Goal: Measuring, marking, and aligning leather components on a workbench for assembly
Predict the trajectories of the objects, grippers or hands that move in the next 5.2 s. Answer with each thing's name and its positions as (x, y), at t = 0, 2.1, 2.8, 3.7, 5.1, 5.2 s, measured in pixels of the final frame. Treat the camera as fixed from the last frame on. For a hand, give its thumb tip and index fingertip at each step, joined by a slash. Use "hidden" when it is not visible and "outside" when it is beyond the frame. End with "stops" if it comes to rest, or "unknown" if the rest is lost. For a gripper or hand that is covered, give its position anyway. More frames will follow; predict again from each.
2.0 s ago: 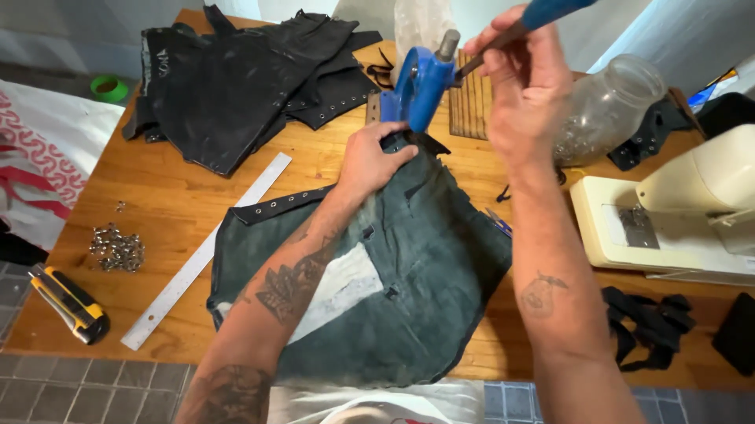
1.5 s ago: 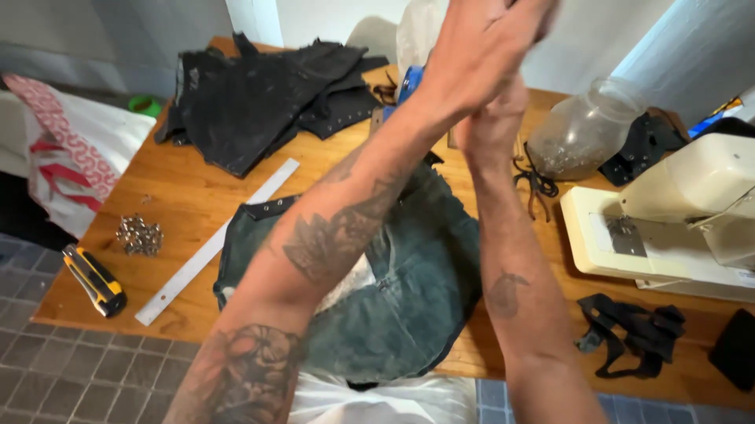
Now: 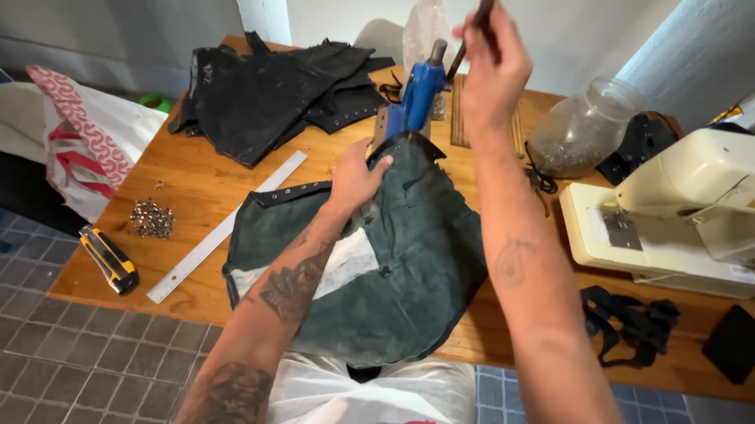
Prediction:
black leather panel with green lining and eyelets: (368, 257) (387, 192) (383, 240) (386, 241) (370, 284) (371, 283)
left hand: (389, 158)/(371, 137) (220, 177)/(237, 168) (366, 321)/(378, 286) (334, 334)/(320, 278) (401, 389)/(399, 369) (380, 386)/(383, 381)

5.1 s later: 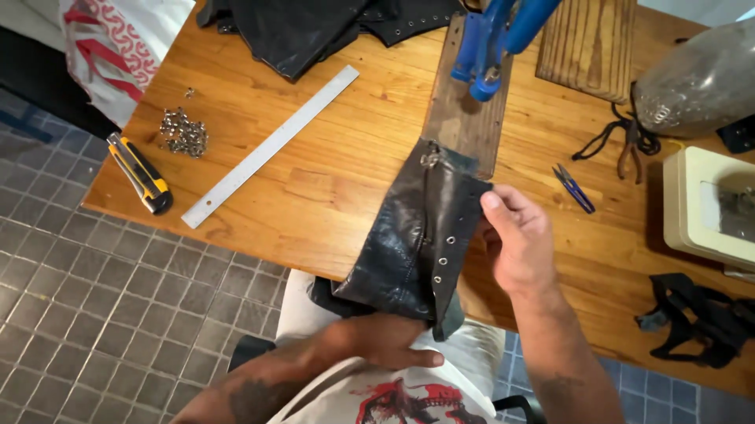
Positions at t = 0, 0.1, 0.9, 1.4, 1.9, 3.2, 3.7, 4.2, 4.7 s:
black leather panel with green lining and eyelets: (415, 241) (417, 241) (434, 243) (419, 246) (424, 255) (429, 250) (381, 237) (555, 226) (511, 223)
left hand: (438, 361)/(433, 333) (420, 360)/(419, 348) (196, 152)/(196, 156) (343, 163)/(354, 157) (469, 192)/(470, 187) (441, 215)/(425, 192) (386, 173)/(397, 146) (484, 66)/(461, 72) (484, 76)/(477, 73)
right hand: (489, 198)/(481, 195) (496, 199)/(493, 196) (504, 214)/(500, 201) (485, 208)/(483, 193) (472, 209)/(471, 193) (452, 217)/(434, 195) (435, 173)/(419, 137) (678, 130)/(713, 164) (600, 105)/(601, 111)

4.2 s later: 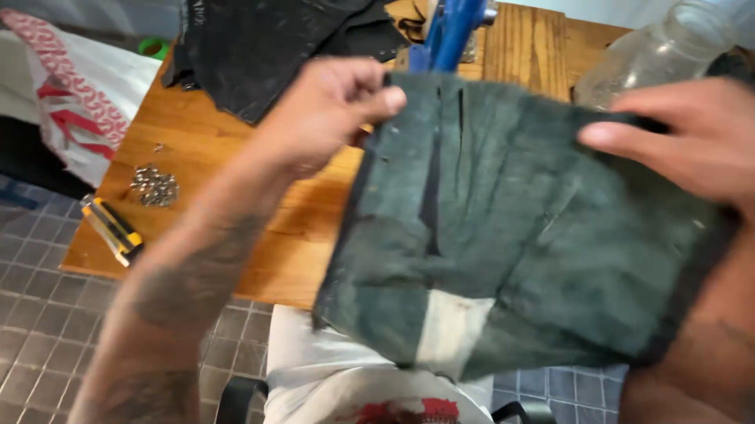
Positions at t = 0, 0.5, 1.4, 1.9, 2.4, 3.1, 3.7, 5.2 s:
black leather panel with green lining and eyelets: (501, 230) (478, 231) (466, 240) (453, 232) (451, 231) (456, 255) (456, 255) (436, 243)
left hand: (401, 98)/(380, 106) (428, 100)/(422, 98) (433, 91)/(424, 89) (429, 87)/(422, 90) (427, 85)/(421, 91) outside outside/(572, 29) (411, 127)/(413, 126)
right hand: (581, 131)/(618, 156) (532, 113)/(536, 118) (515, 18)/(514, 16) unknown

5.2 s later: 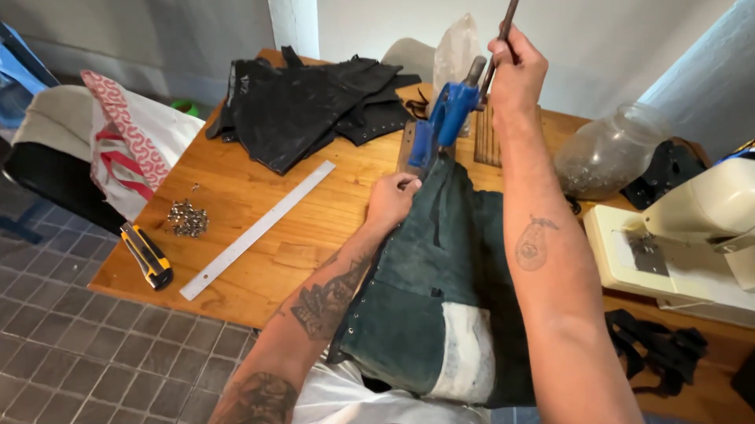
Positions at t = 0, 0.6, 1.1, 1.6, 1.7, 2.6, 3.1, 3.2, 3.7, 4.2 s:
black leather panel with green lining and eyelets: (436, 289) (450, 297) (453, 288) (449, 284) (452, 286) (464, 295) (460, 293) (460, 294) (450, 293) (444, 291)
blue-handled eyelet press lever: (504, 33) (485, 33) stops
left hand: (418, 183)/(419, 182) (405, 198)/(408, 192) (201, 226)/(193, 223) (201, 220)/(202, 220) (222, 210)/(223, 205) (430, 205)/(428, 193) (430, 210)/(430, 200) (430, 215)/(430, 198) (423, 209)/(423, 199) (422, 207)/(423, 202)
right hand: (499, 46)/(495, 27) (438, 181)/(441, 165) (444, 176)/(449, 170) (445, 181)/(453, 178) (441, 188)/(454, 180) (435, 201)/(448, 204) (433, 203)/(443, 198) (431, 205)/(443, 196) (426, 203)/(428, 196) (429, 199)/(438, 195)

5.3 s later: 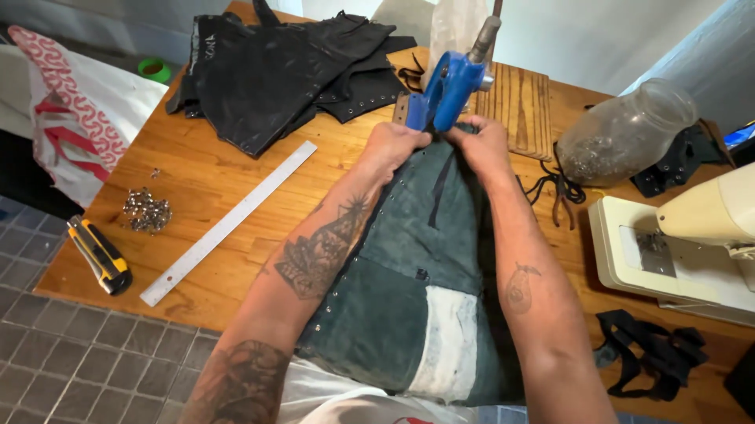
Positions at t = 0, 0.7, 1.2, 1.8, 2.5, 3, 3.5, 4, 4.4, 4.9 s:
black leather panel with green lining and eyelets: (419, 277) (420, 274) (420, 258) (420, 261) (473, 312) (473, 312) (423, 277) (415, 273) (426, 292) (441, 301)
blue-handled eyelet press lever: (497, 9) (497, 9) outside (550, 36) hidden hidden (556, 27) outside outside hidden
left hand: (431, 139)/(424, 134) (431, 138)/(423, 136) (443, 143)/(419, 143) (434, 145)/(424, 139) outside/(674, 29) (644, 97)/(568, 156) (429, 131)/(411, 115) (414, 161)/(411, 152) (417, 192)/(413, 171) (398, 224)/(407, 229)
right hand: (437, 132)/(445, 131) (466, 97)/(464, 83) (506, 9)/outside (515, 65)/(519, 44) (487, 82)/(488, 56) (487, 104)/(486, 90) (513, 59)/(513, 45) (491, 61)/(484, 46) (452, 171)/(457, 158) (469, 238)/(468, 244)

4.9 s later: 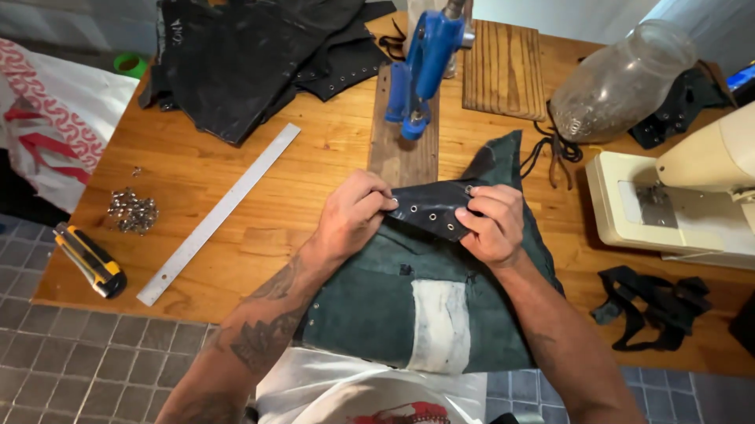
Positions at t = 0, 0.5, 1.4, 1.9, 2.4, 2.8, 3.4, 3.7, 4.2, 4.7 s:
black leather panel with green lining and eyelets: (434, 273) (445, 282) (377, 281) (370, 253) (367, 235) (361, 225) (358, 214) stops
left hand: (384, 200)/(392, 205) (367, 307)/(356, 282) (187, 220)/(204, 222) (277, 225)/(264, 204) (316, 239)/(285, 189) (317, 256)/(280, 209) (375, 308)/(372, 264) (370, 340)/(374, 293) (332, 338)/(304, 284) (265, 332)/(246, 300)
right hand: (455, 207)/(456, 213) (525, 186)/(519, 193) (547, 219)/(544, 224) (502, 243)/(505, 221) (468, 280)/(483, 246) (479, 302)/(484, 280) (410, 332)/(407, 302) (413, 353)/(427, 297) (438, 349)/(465, 300) (479, 330)/(481, 308)

